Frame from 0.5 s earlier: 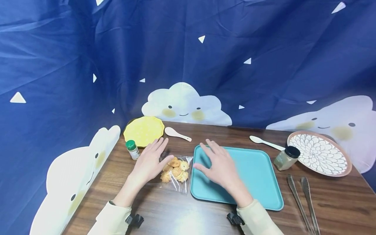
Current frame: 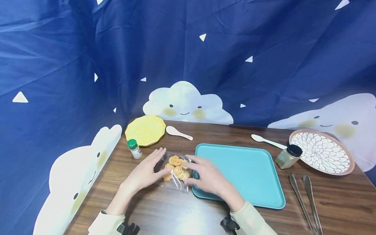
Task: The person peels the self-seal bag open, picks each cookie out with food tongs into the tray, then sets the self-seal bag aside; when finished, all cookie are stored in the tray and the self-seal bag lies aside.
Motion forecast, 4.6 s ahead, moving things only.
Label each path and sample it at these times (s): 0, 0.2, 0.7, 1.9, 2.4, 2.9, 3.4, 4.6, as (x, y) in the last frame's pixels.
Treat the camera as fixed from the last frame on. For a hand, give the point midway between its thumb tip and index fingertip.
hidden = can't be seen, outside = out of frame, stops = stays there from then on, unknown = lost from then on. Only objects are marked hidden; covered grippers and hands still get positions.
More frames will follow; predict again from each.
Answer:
clear self-seal bag: (176, 171) (176, 171) (173, 169) (169, 166) stops
golden swirl cookie: (184, 175) (184, 175) (180, 174) hidden (176, 173) stops
pale yellow ring cookie: (185, 164) (184, 163) (185, 164) (180, 162) stops
left hand: (172, 159) (173, 161) (174, 167) (170, 167) stops
right hand: (187, 172) (187, 178) (187, 187) (186, 186) (189, 182) (191, 182) (182, 173) (189, 163)

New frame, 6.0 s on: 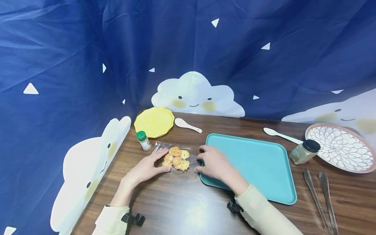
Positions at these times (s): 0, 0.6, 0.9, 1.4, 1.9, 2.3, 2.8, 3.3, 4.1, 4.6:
metal food tongs: (321, 199) (321, 199) (321, 199) (321, 199) (321, 199) (321, 199) (321, 199) (321, 199) (328, 193) (276, 168)
right hand: (199, 164) (200, 167) (201, 168) (201, 167) (201, 167) (201, 167) (217, 152) (306, 168) (330, 199) (278, 169)

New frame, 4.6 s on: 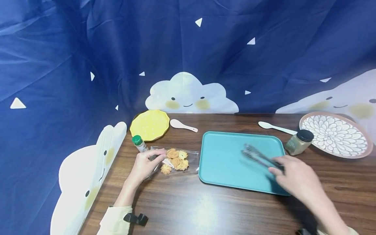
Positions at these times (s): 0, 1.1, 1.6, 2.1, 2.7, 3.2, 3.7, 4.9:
metal food tongs: (266, 162) (200, 162) (199, 160) (198, 158) (206, 152) (222, 139) (225, 141) (226, 137)
golden swirl cookie: (183, 164) (183, 164) (184, 164) (185, 162) (191, 156) (209, 140) stops
right hand: (273, 162) (213, 158) (212, 156) (213, 155) (222, 151) (239, 140) (241, 143) (240, 138)

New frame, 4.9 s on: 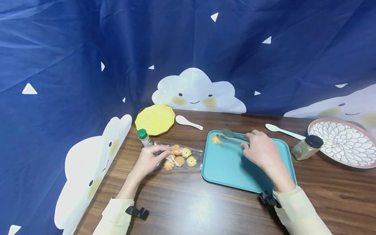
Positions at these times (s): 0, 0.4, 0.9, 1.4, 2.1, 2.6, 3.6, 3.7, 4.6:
metal food tongs: (237, 138) (218, 153) (206, 162) (204, 162) (213, 154) (244, 139) (244, 140) (244, 140) (204, 158)
pale yellow ring cookie: (192, 161) (192, 161) (192, 161) (190, 162) (198, 155) (228, 138) stops
right hand: (246, 139) (226, 152) (215, 161) (215, 161) (223, 153) (253, 140) (253, 141) (254, 141) (213, 158)

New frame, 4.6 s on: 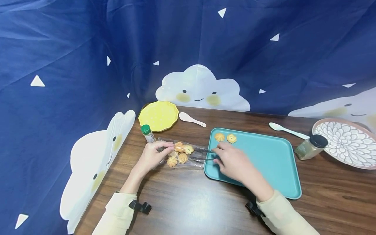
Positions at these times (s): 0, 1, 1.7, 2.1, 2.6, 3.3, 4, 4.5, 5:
metal food tongs: (207, 155) (205, 153) (244, 138) (258, 139) (258, 139) (260, 138) (209, 155) (198, 159) (197, 159)
pale yellow ring cookie: (189, 149) (192, 150) (231, 136) (244, 137) stops
right hand: (216, 156) (213, 155) (254, 140) (269, 138) (269, 141) (269, 137) (223, 154) (208, 159) (210, 159)

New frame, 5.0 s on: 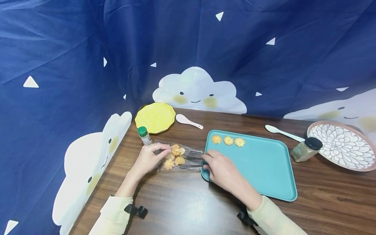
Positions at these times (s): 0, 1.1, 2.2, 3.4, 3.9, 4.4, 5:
metal food tongs: (194, 161) (219, 150) (233, 148) (193, 152) (191, 151) (192, 152) (195, 152)
golden swirl cookie: (180, 161) (200, 152) (214, 148) hidden hidden hidden hidden
right hand: (207, 161) (229, 149) (243, 147) (201, 152) (200, 153) (203, 152) (206, 151)

